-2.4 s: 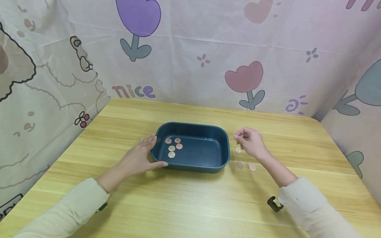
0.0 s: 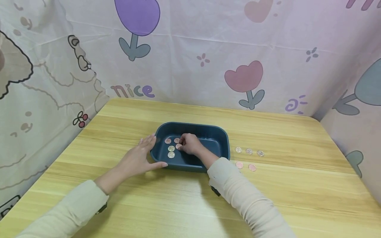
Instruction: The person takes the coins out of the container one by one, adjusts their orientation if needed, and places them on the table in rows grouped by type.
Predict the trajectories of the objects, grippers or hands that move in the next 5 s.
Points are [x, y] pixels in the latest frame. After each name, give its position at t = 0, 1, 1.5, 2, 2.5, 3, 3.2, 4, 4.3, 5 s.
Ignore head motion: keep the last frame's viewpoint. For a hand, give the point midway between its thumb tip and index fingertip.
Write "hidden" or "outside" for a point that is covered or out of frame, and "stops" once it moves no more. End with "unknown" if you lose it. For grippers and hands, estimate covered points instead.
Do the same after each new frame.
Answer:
copper coin: [179, 147] [184, 149] [198, 143] [215, 139] [235, 140] [254, 146] [259, 147] [273, 154] [273, 157] [264, 167]
right hand: [174, 147] [182, 147] [195, 143] [215, 139] [236, 142] [254, 147] [260, 148] [273, 157] [274, 160] [265, 169]

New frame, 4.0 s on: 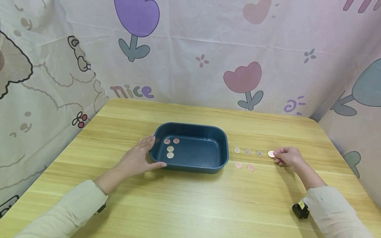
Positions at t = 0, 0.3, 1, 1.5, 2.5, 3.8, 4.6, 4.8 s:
copper coin: [271, 154] [271, 157] [262, 167] [262, 169] hidden [261, 170] stops
pale gold coin: [170, 155] [170, 155] [170, 155] [170, 155] [170, 155] [170, 155] [174, 158] [177, 157]
right hand: [272, 157] [272, 161] [264, 169] [263, 171] [223, 146] [166, 156] [168, 159] [172, 158]

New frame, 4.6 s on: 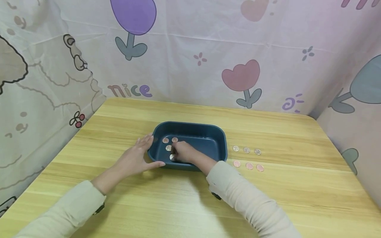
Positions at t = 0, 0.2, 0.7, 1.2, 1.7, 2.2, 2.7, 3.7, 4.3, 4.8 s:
pale gold coin: [173, 157] [176, 156] [184, 154] [195, 145] [219, 140] [245, 143] [264, 147] [269, 153] stops
right hand: [167, 158] [171, 157] [181, 153] [193, 145] [220, 140] [245, 144] [265, 148] [270, 155] [258, 138] [230, 133]

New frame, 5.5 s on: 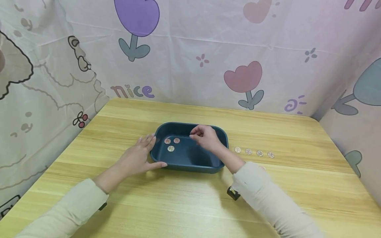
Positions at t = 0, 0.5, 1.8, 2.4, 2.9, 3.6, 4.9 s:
copper coin: [177, 141] [177, 141] [184, 152] [195, 143] [213, 141] [252, 150] [275, 171]
right hand: [186, 136] [174, 137] [180, 151] [193, 144] [213, 142] [252, 152] [277, 175]

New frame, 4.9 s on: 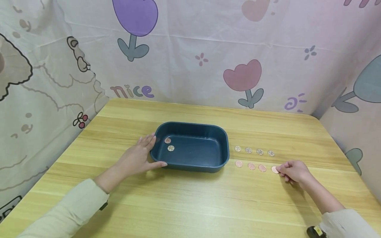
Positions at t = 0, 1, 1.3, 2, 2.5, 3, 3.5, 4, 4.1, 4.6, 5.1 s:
copper coin: [168, 140] [168, 140] [168, 140] [168, 140] [168, 140] [168, 140] [167, 140] [166, 144] [165, 146] [166, 151] [173, 145]
right hand: [277, 174] [251, 149] [234, 144] [198, 135] [177, 135] [164, 135] [162, 139] [161, 144] [160, 145] [161, 150] [170, 145]

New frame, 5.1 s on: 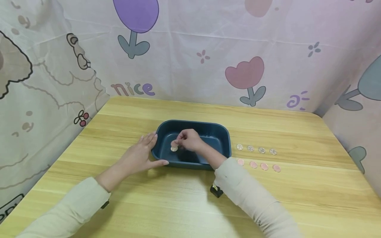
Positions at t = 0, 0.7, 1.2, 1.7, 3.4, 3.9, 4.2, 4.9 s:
copper coin: [174, 143] [194, 140] [218, 140] [252, 145] hidden [291, 171] stops
right hand: [171, 143] [192, 140] [218, 140] [252, 146] unknown

